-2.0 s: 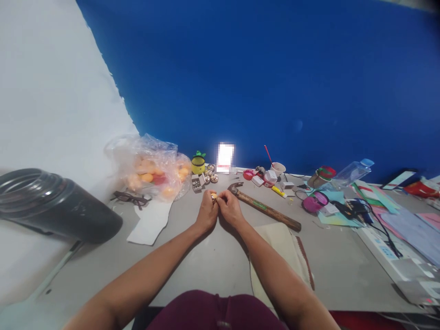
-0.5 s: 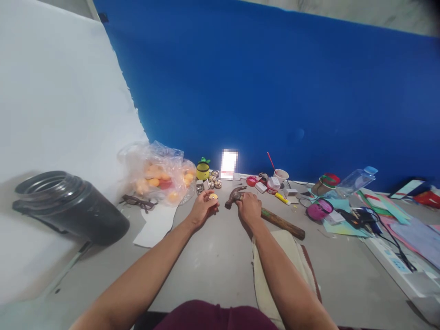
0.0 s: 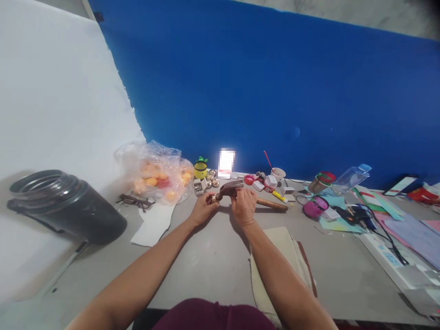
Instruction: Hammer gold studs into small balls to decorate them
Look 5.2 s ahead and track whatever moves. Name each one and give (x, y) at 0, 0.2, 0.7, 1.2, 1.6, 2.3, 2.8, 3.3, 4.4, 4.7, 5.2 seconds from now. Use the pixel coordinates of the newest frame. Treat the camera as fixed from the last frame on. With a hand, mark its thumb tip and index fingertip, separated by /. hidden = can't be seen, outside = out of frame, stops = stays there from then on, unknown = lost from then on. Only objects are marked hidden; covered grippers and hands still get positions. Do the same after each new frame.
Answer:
claw hammer with wooden handle: (252, 198) (254, 199) (253, 201) (251, 200) (252, 199) (258, 212) stops
left hand: (219, 205)/(219, 197) (219, 204)/(220, 196) (219, 205)/(221, 198) (220, 204)/(220, 197) (219, 205)/(219, 197) (196, 182)/(198, 184) (201, 189)/(199, 192) (200, 183)/(201, 186) (222, 208)/(220, 206) (218, 211)/(218, 202) (221, 209)/(218, 200)
right hand: (234, 192)/(234, 191) (234, 192)/(234, 193) (234, 193)/(234, 192) (233, 193)/(232, 193) (233, 193)/(232, 192) (232, 201)/(233, 197) (231, 195)/(231, 196) (233, 194)/(231, 196) (218, 206)/(219, 206) (220, 204)/(222, 202) (223, 203)/(224, 200)

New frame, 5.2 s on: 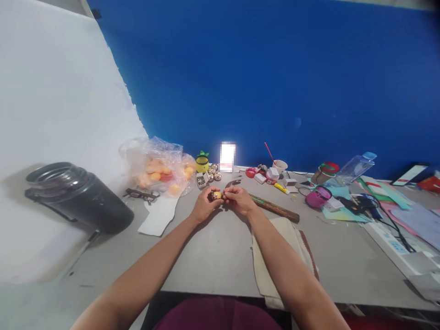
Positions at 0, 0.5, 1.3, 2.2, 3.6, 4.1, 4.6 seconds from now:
left hand: (222, 200)/(219, 192) (220, 201)/(219, 192) (222, 200)/(218, 197) (219, 203)/(216, 202) (216, 199)/(216, 202) (219, 201)/(220, 198) (216, 196)/(214, 196)
right hand: (224, 194)/(225, 192) (224, 192)/(226, 192) (218, 199)/(221, 197) (215, 203)/(218, 203) (215, 199)/(216, 200) (223, 194)/(224, 194) (235, 194)/(238, 192)

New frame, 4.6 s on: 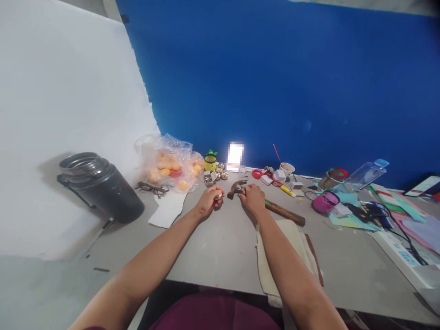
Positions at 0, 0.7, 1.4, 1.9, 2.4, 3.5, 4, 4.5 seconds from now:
claw hammer with wooden handle: (266, 204) (266, 203) (263, 198) (259, 189) (258, 191) (258, 189) (256, 191) (261, 189)
small ball with gold studs: (218, 197) (219, 194) (216, 187) stops
left hand: (223, 193)/(221, 194) (221, 187)/(223, 190) (223, 192)/(219, 183) (223, 196)/(222, 188) (224, 197)/(223, 189) (223, 194)/(218, 187) (224, 195)/(222, 186) (225, 197)/(223, 185)
right hand: (240, 193)/(243, 191) (241, 193)/(243, 191) (241, 188)/(243, 185) (238, 184)/(239, 185) (239, 187)/(236, 184) (238, 185)/(236, 183) (238, 186)/(236, 184) (240, 184)/(239, 181)

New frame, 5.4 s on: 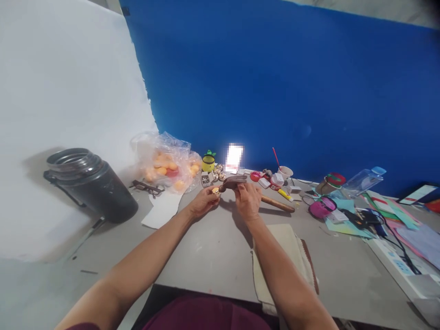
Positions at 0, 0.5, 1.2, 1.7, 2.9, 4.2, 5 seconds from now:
claw hammer with wooden handle: (257, 195) (267, 209) stops
left hand: (222, 196)/(223, 189) (215, 191)/(218, 186) (205, 178)/(206, 180) unknown
right hand: (236, 187)/(236, 185) (242, 193)/(243, 191) (237, 189)/(235, 191) (237, 190)/(234, 192) (229, 190)/(225, 190) (230, 191)/(231, 192) (229, 193)/(231, 193)

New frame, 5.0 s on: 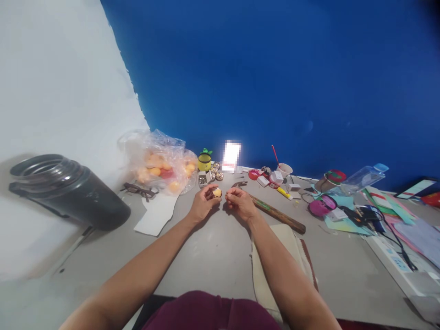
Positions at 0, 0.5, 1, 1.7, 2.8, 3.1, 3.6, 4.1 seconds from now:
left hand: (222, 199)/(218, 188) (220, 199)/(215, 188) (219, 199)/(217, 188) (220, 200)/(223, 191) stops

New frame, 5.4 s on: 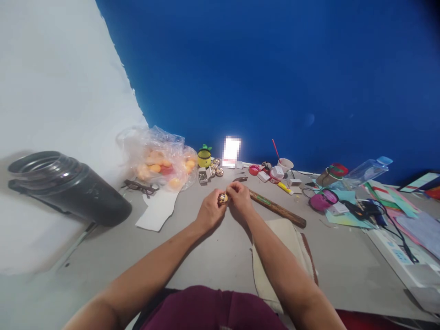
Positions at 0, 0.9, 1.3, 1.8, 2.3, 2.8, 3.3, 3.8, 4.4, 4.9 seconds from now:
claw hammer with wooden handle: (267, 203) (267, 203) (267, 203) (267, 203) (267, 203) (266, 204) (266, 204) (261, 197) stops
small ball with gold studs: (223, 198) (216, 193) (216, 195) (214, 193) (215, 193) (216, 196) (213, 192) stops
left hand: (221, 200)/(222, 193) (220, 197)/(220, 191) (218, 199)/(218, 192) (215, 197)/(215, 189) (219, 196)/(217, 190) (218, 192)/(218, 190) (215, 188)/(216, 186) (221, 191)/(218, 184) (221, 193)/(219, 182) (218, 190)/(219, 184)
right hand: (226, 189)/(228, 191) (219, 196)/(220, 197) (218, 198)/(220, 200) (218, 195)/(218, 198) (218, 193)/(219, 195) (236, 186)/(235, 185) (240, 191)/(243, 189) (236, 189)/(239, 185) (239, 188)/(241, 187) (240, 188)/(241, 186)

